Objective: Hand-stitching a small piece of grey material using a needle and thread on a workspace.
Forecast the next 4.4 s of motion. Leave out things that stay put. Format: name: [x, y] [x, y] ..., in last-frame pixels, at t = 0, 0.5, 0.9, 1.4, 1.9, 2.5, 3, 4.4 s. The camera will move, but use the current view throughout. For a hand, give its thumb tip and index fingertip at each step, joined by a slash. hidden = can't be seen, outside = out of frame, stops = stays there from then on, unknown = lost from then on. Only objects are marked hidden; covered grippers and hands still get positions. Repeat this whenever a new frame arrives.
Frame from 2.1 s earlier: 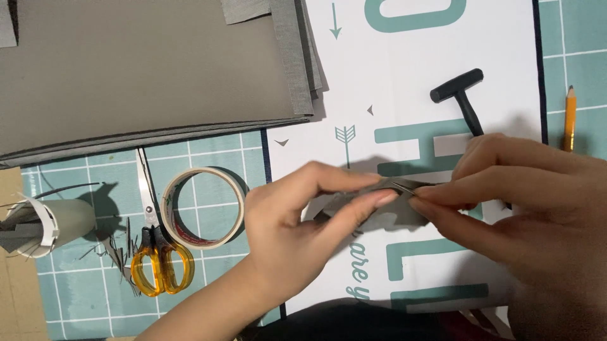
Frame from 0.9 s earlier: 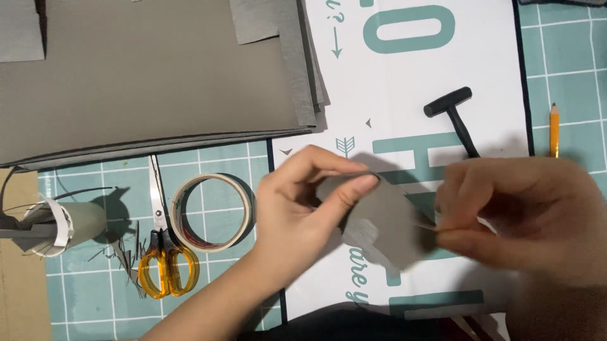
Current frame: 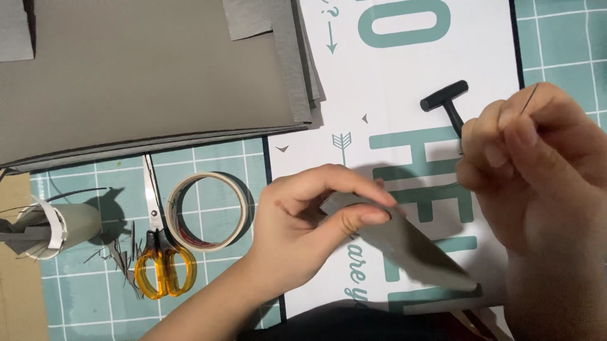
small grey scalloped fabric piece: [403, 242] [421, 265] [407, 241] [407, 239] [423, 264] [404, 272] [397, 231] [379, 154]
sewing needle with thread: [528, 99] [459, 302] [428, 302] [425, 302] [425, 277] hidden hidden hidden
left hand: [383, 217]/[385, 199] [402, 299]/[397, 294] [363, 306]/[392, 297] [365, 304]/[392, 294] [376, 274]/[404, 267] [392, 225]/[399, 213] [363, 175]/[370, 166] [342, 138]/[340, 141]
right hand: [508, 124]/[508, 144] [470, 275]/[461, 280] [436, 305]/[441, 280] [432, 298]/[440, 283] [448, 281]/[438, 261] [411, 211]/[417, 222] [396, 180]/[379, 177] [460, 212]/[479, 240]

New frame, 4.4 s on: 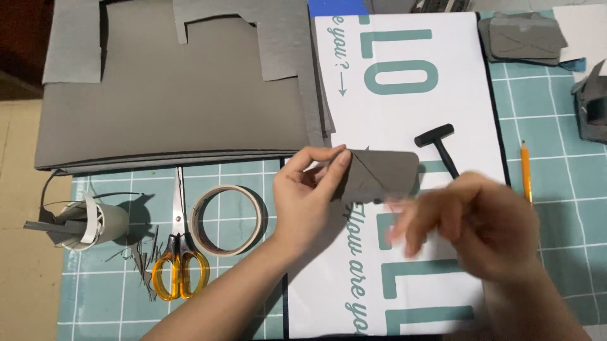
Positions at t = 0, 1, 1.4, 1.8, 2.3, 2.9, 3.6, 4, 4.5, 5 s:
small grey scalloped fabric piece: [377, 174] [376, 191] [376, 192] [389, 169] [382, 187] [394, 171] [385, 162] [377, 179] [399, 226] [398, 225]
sewing needle with thread: hidden [383, 176] [382, 177] [384, 178] [381, 178] [383, 179] [378, 183] [406, 165] [440, 143] [490, 104]
left hand: [348, 160]/[346, 162] [359, 179]/[359, 174] [360, 184]/[356, 177] [365, 187]/[364, 181] [364, 187]/[358, 180] [363, 190]/[362, 184] [364, 190]/[368, 181] [363, 187]/[372, 189] [388, 222]/[398, 223] [372, 195]/[371, 188]
right hand: [440, 214]/[457, 239] [389, 186]/[401, 177] [389, 186]/[402, 182] [390, 187]/[403, 183] [387, 190]/[401, 187] [387, 190]/[400, 186] [386, 193]/[391, 188] [391, 180]/[391, 167] [434, 151]/[427, 153] [470, 149]/[477, 127]

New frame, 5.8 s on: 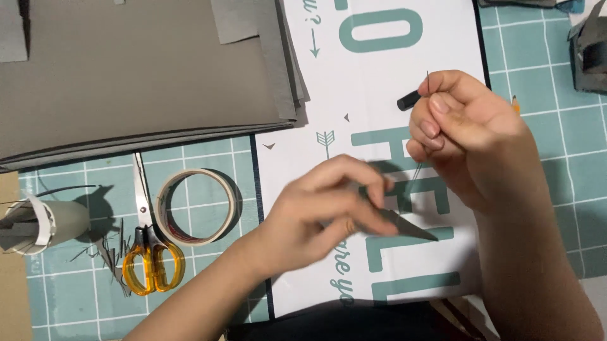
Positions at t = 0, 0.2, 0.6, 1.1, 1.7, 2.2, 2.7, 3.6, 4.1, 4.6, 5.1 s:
small grey scalloped fabric piece: [398, 224] [412, 211] [393, 222] [390, 206] [405, 241] [387, 242] [368, 199] [364, 188] [366, 183] [357, 173] [357, 176]
sewing needle with thread: [428, 83] [417, 95] [410, 262] [398, 265] [399, 244] hidden hidden hidden hidden hidden hidden
left hand: [376, 213]/[390, 230] [373, 238]/[393, 256] [373, 258]/[346, 271] [357, 250]/[331, 276] [359, 242]/[382, 240] [371, 201]/[371, 187] [346, 154]/[341, 160] [344, 142]/[338, 149] [346, 143]/[340, 148] [342, 137]/[336, 142] [345, 134]/[337, 141]
right hand: [430, 105]/[420, 99] [427, 116]/[416, 105] [435, 230]/[421, 240] [413, 260]/[413, 244] [433, 209]/[406, 227] [388, 183]/[393, 193] [371, 160]/[363, 158] [354, 141]/[356, 135] [348, 141]/[352, 139] [345, 136]/[348, 134] [340, 137]/[343, 132]

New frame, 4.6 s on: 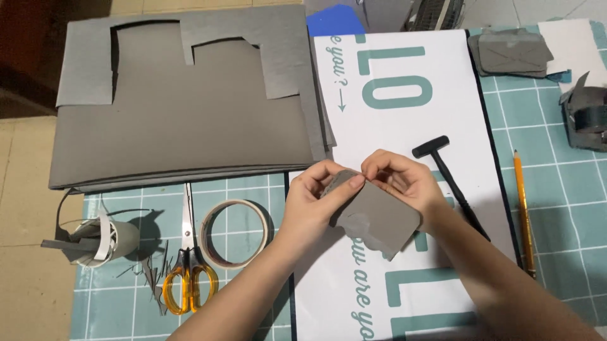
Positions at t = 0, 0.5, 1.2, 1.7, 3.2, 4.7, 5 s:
small grey scalloped fabric piece: [376, 214] [375, 216] [376, 217] [377, 214] [378, 205] [389, 214] [376, 185]
sewing needle with thread: hidden hidden hidden hidden [372, 180] hidden [468, 209]
left hand: [363, 183]/[358, 186] [366, 180]/[359, 185] [372, 185]/[362, 189] [370, 180]/[362, 185] [361, 180]/[355, 185] [372, 189]/[367, 195] [355, 178]/[352, 184]
right hand: [364, 181]/[367, 180] [360, 182]/[362, 178] [367, 192]/[366, 182] [362, 194]/[362, 181] [386, 169]/[380, 163] [412, 176]/[414, 185] [451, 200]/[455, 199]

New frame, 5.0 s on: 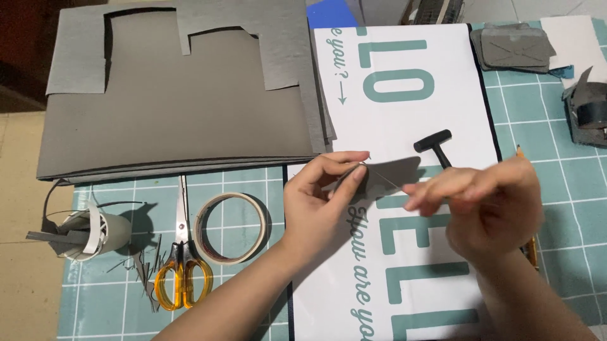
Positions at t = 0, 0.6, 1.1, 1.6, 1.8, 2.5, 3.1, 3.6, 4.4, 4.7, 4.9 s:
small grey scalloped fabric piece: [381, 178] [373, 185] [376, 188] [378, 185] [387, 176] [381, 165] [373, 174] [361, 172] [369, 184] stops
sewing needle with thread: [479, 202] [418, 190] [382, 184] [383, 182] [384, 181] [379, 190] [376, 186] [515, 179] [373, 178] stops
left hand: [359, 171]/[356, 178] [354, 171]/[347, 177] [363, 184]/[355, 180] [367, 188]/[359, 182] [365, 187]/[368, 182] [359, 189]/[366, 185] [351, 175]/[353, 174] [336, 161]/[332, 164] [353, 175]/[348, 175] stops
right hand: [461, 193]/[466, 192] [396, 187]/[396, 187] [384, 192]/[395, 188] [385, 188]/[398, 190] [388, 190]/[398, 191] [384, 201]/[379, 195] [384, 201]/[383, 202] [455, 181]/[459, 186] [382, 197]/[380, 195] stops

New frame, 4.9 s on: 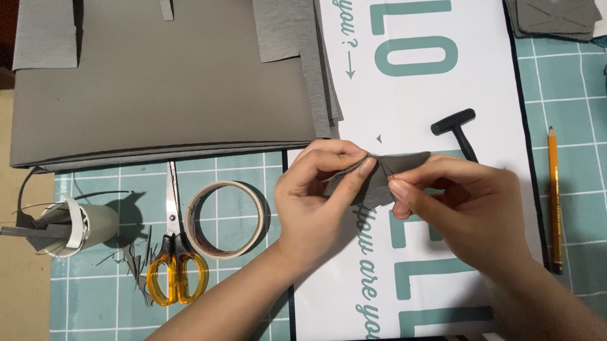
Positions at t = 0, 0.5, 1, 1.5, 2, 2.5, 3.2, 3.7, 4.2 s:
small grey scalloped fabric piece: [381, 177] [392, 165] [390, 164] [392, 165] [390, 175] [420, 207] [424, 201] [418, 222] [416, 215]
sewing needle with thread: [387, 169] [394, 173] [381, 170] [383, 165] [386, 157] [417, 179] [413, 184] [474, 109] [501, 93]
left hand: [368, 167]/[361, 169] [367, 172]/[383, 178] [366, 177]/[378, 177] [361, 180]/[379, 180] [362, 182]/[383, 186] [398, 197]/[410, 205] [414, 208]/[422, 217] [402, 192]/[398, 181] [392, 182]/[388, 177]
right hand: [397, 189]/[394, 187] [401, 187]/[401, 189] [389, 195]/[392, 175] [394, 190]/[414, 171] [402, 183]/[412, 160] [416, 161]/[413, 167] [408, 161]/[409, 166] [478, 115]/[453, 121] [469, 130]/[491, 125]

